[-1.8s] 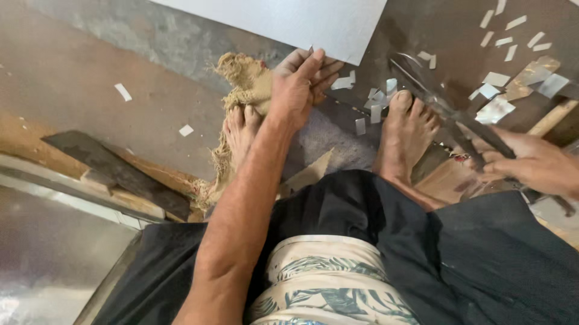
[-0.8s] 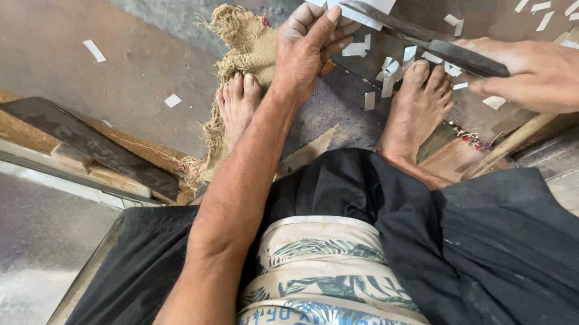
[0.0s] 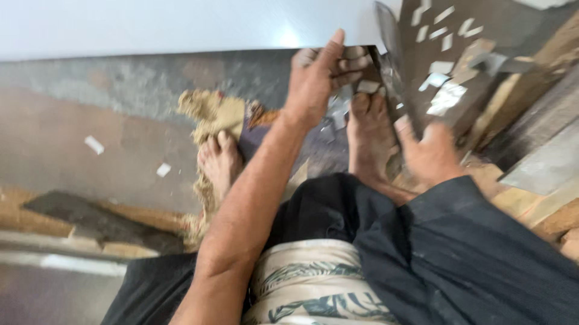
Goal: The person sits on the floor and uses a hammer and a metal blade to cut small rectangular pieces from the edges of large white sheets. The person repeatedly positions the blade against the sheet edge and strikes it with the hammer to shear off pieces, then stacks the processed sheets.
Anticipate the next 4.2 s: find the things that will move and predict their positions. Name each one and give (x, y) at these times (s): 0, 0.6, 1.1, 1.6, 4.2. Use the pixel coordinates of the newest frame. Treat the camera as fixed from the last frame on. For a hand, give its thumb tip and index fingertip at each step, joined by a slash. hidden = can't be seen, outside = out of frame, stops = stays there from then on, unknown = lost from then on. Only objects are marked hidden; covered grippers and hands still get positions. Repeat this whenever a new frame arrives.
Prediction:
large white metal sheet: (190, 25) outside outside outside (144, 2)
large dark tin snips: (394, 81) (408, 104) (415, 118) stops
left hand: (338, 41)/(349, 50) (375, 29)/(385, 35) (374, 30)/(388, 41) (359, 49)/(372, 52) (254, 21)/(269, 19)
right hand: (394, 106)/(406, 102) (420, 111)/(425, 110) (408, 60)/(408, 65) (405, 41)/(399, 40) outside

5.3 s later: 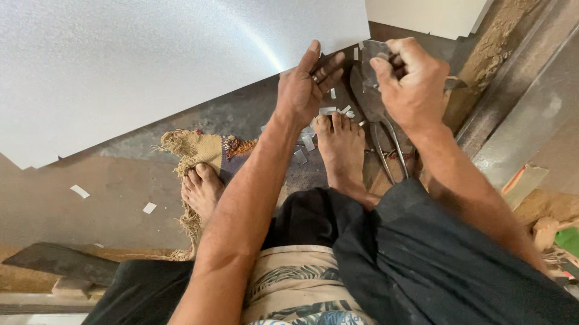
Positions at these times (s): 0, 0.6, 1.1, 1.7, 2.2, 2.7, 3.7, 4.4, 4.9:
large white metal sheet: (167, 59) (168, 64) (163, 53) (167, 50) (161, 61) (159, 68) (162, 76) (166, 66) (175, 49)
small metal template plate: (375, 63) (363, 47) (353, 56) (441, 36) (393, 45) (360, 56) hidden (398, 86) (398, 86)
left hand: (313, 48)/(326, 53) (319, 46)/(335, 55) (315, 50)/(330, 62) (310, 54)/(322, 60) (304, 70)/(315, 72) (303, 69)/(316, 71) (308, 67)/(320, 68) (307, 65)/(316, 69) (337, 29)/(348, 34)
right hand: (383, 59)/(390, 59) (374, 41)/(382, 46) (353, 51)/(366, 64) (447, 25)/(445, 33) (379, 80)/(365, 74) (373, 55)/(369, 43) unknown

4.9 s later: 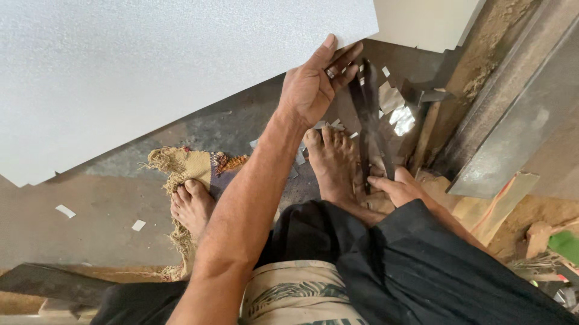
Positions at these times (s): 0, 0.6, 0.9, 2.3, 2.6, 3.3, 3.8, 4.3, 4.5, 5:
large white metal sheet: (163, 63) (159, 65) (156, 68) (136, 104) (228, 110) (234, 110) (234, 114) (192, 114) (151, 102) (99, 53)
large dark tin snips: (370, 122) (366, 93) (365, 90) (370, 141) (336, 109) (316, 108) (308, 111) (320, 114) (341, 122) (369, 151)
left hand: (328, 43)/(339, 46) (333, 45)/(347, 50) (335, 46)/(349, 51) (248, 105)/(259, 105) (245, 116)/(250, 118) (245, 117)/(251, 116) (244, 121)/(252, 124) (262, 111)/(269, 115) (298, 91)/(302, 93) (299, 73)/(290, 75)
right hand: (379, 193)/(375, 171) (356, 149)/(351, 118) (358, 148)/(361, 109) (417, 169)/(396, 136) (404, 120)/(369, 100) (387, 117)/(353, 92) (362, 117)/(363, 100) (371, 128)/(365, 109) (366, 163)/(374, 164) (339, 154)/(345, 139)

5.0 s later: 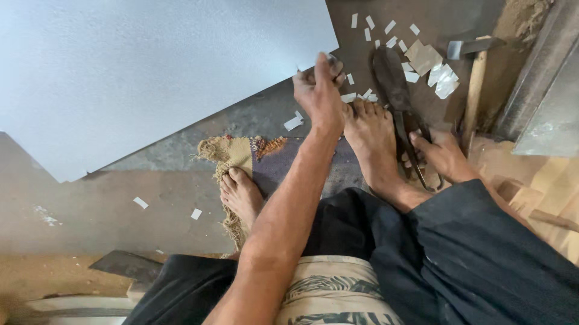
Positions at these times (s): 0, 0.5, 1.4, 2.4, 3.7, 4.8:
large white metal sheet: (154, 63) (151, 54) (149, 65) (151, 86) outside (186, 153)
wooden-handled hammer: (475, 86) (476, 71) (454, 71) (330, 77) (414, 65) (414, 65)
left hand: (325, 54)/(317, 60) (322, 61)/(313, 64) (331, 91)/(328, 93) (270, 54)/(281, 31) outside (290, 196)/(278, 181)
right hand: (376, 130)/(381, 113) (349, 126)/(347, 110) (446, 94)/(464, 78) (347, 93)/(339, 69) unknown

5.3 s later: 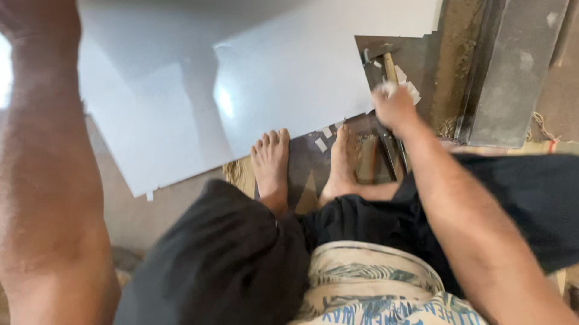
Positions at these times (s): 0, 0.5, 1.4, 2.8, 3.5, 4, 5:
large white metal sheet: (230, 96) (233, 85) (243, 91) (207, 96) (197, 75) (173, 69) (195, 91)
small metal template plate: (399, 76) (399, 76) (399, 76) (399, 76) (427, 76) (380, 46) (324, 66)
right hand: (369, 84)/(371, 84) (377, 110)/(383, 104) (386, 115)/(388, 112) (323, 105)/(320, 89) (419, 91)/(422, 82) (400, 34)/(390, 37) (331, 70)/(330, 69)

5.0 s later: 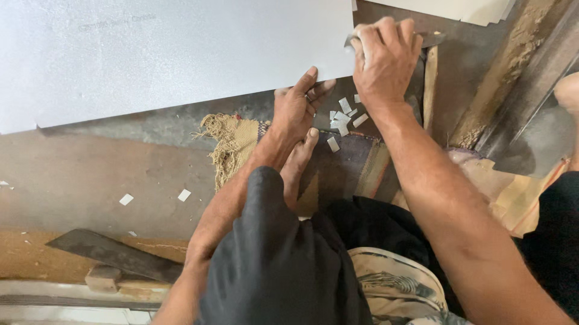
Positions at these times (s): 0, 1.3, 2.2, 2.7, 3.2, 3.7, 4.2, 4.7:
large white metal sheet: (172, 50) (196, 53) (193, 53) (197, 49) (194, 52) (190, 43) (196, 40) (208, 49)
large dark tin snips: (414, 104) (414, 104) (414, 104) (414, 104) (414, 104) (414, 104) (402, 127) (388, 121)
small metal template plate: (354, 42) (393, 74) (353, 67) (373, 70) (369, 62) (356, 96) (344, 103) (344, 103)
left hand: (313, 71)/(319, 74) (332, 62)/(335, 58) (336, 59)/(333, 71) (333, 58)/(328, 70) (334, 60)/(336, 68) (328, 58)/(333, 61) (337, 55)/(344, 58) (350, 49)/(358, 47)
right hand: (358, 44)/(358, 43) (383, 81)/(393, 71) (344, 73)/(355, 73) (373, 70)/(381, 77) (363, 65)/(371, 71) (373, 98)/(381, 97) (396, 156)/(417, 149) (383, 167)/(386, 133)

